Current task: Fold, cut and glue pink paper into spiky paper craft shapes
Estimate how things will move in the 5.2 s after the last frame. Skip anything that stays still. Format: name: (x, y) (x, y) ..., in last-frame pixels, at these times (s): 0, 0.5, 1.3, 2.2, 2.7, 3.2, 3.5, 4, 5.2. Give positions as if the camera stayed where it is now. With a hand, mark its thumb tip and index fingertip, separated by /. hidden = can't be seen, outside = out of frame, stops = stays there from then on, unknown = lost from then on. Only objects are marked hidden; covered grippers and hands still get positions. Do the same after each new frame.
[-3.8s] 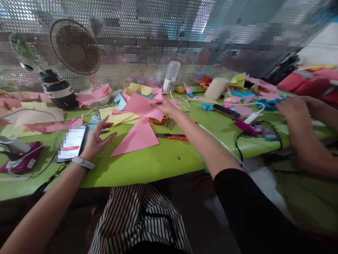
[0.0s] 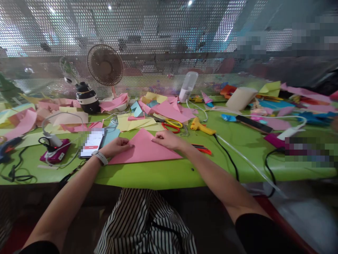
pink paper triangle: (144, 148) (147, 148) (154, 148) (155, 149) (154, 149) (149, 149) (153, 149) (150, 152) (144, 149)
left hand: (137, 146)/(124, 149) (141, 148)/(143, 140) (146, 154)/(150, 144) (148, 155)/(149, 143) (148, 155)/(149, 143) (147, 156)/(149, 144) (147, 156)/(150, 144) (139, 157)/(141, 143) (131, 160)/(137, 157)
right hand: (150, 141)/(158, 144) (152, 142)/(158, 144) (161, 135)/(165, 137) (159, 178)/(166, 154) (174, 170)/(184, 156) (146, 164)/(153, 162) (155, 162)/(165, 161) (168, 164)/(183, 161) (157, 160)/(155, 157)

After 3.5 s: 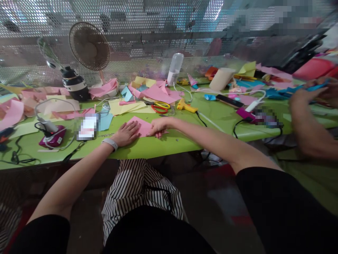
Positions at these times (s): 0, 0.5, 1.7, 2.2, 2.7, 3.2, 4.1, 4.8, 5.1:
pink paper triangle: (143, 127) (140, 129) (134, 127) (136, 126) (136, 127) (135, 127) (137, 126) (138, 124) (140, 124)
left hand: (139, 135)/(140, 125) (132, 137)/(132, 125) (124, 139)/(129, 137) (126, 133)/(127, 134) (126, 132)/(123, 135) (121, 133)/(118, 136) (122, 130)/(122, 125) (149, 148)/(145, 129) (150, 149)/(145, 129)
right hand: (145, 139)/(154, 137) (157, 139)/(169, 136) (147, 137)/(146, 135) (142, 134)/(143, 133) (143, 132)/(146, 133) (143, 134)/(146, 134) (147, 133)/(153, 133) (146, 133)/(152, 131) (150, 132)/(154, 132)

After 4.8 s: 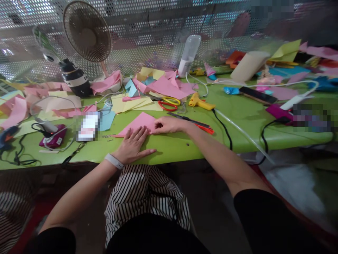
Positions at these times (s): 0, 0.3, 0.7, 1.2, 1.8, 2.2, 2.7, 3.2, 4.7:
right hand: (151, 134)/(158, 132) (155, 134)/(161, 133) (165, 131)/(170, 130) (165, 131)/(171, 130) (177, 128)/(181, 128) (144, 148)/(145, 128) (146, 149)/(148, 129) (147, 151)/(149, 131) (140, 151)/(148, 128)

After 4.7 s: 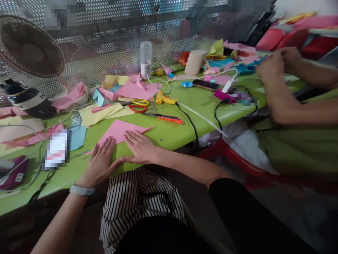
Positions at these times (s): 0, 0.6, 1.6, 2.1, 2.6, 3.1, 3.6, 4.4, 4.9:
pink paper triangle: (119, 131) (121, 132) (120, 134) (121, 136) (113, 134) (120, 133) (121, 132) (123, 135) (118, 139)
left hand: (122, 160)/(115, 139) (122, 160)/(116, 140) (137, 161)/(129, 141) (113, 168)/(104, 146) (114, 165)/(103, 144) (113, 165)/(102, 143) (111, 163)/(103, 146) (127, 147)/(115, 153) (89, 162)/(74, 174)
right hand: (119, 162)/(124, 136) (144, 140)/(151, 127) (136, 166)/(125, 140) (147, 151)/(143, 132) (109, 148)/(121, 146) (136, 141)/(147, 134) (145, 133)/(154, 130) (133, 144)/(145, 139) (132, 146)/(145, 140)

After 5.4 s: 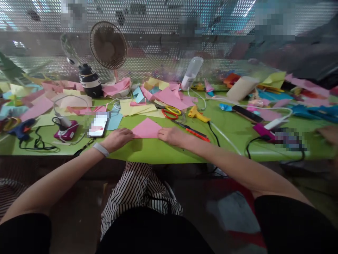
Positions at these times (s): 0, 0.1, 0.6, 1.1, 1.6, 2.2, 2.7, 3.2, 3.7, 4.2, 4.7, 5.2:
pink paper triangle: (147, 129) (148, 129) (149, 127) (148, 128) (149, 127) stops
left hand: (132, 139)/(135, 138) (131, 139)/(135, 138) (137, 135)/(136, 136) (137, 132)/(136, 134) (155, 145)/(151, 131) (155, 148)/(153, 131) (155, 148)/(154, 131) (159, 146)/(155, 130) (159, 148)/(156, 129) (161, 149)/(156, 130) stops
right hand: (161, 136)/(160, 139) (162, 136)/(161, 139) (161, 136)/(160, 138) (158, 134)/(159, 135) (158, 134)/(159, 135) (164, 134)/(167, 136) (177, 134)/(177, 135) (177, 134)/(179, 135) (178, 134)/(179, 134) stops

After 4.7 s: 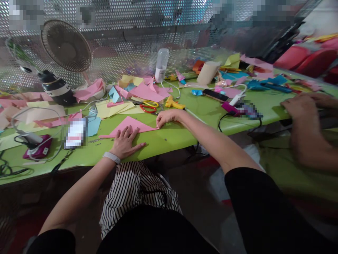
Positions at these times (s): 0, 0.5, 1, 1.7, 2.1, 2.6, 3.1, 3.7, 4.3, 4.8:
pink paper triangle: (132, 126) (131, 126) (131, 126) (129, 129) (128, 129) (128, 130) (127, 131) (127, 130) (127, 131) (129, 128)
left hand: (144, 145)/(138, 128) (146, 145)/(138, 128) (146, 145)/(139, 129) (126, 137)/(125, 136) (115, 138)/(113, 139) (111, 138)/(107, 140) (110, 139)/(108, 140) (108, 141)/(106, 140) (107, 141)/(107, 138) (109, 142)/(125, 134)
right hand: (157, 130)/(160, 128) (158, 131)/(160, 128) (155, 121)/(157, 121) (131, 143)/(134, 128) unknown

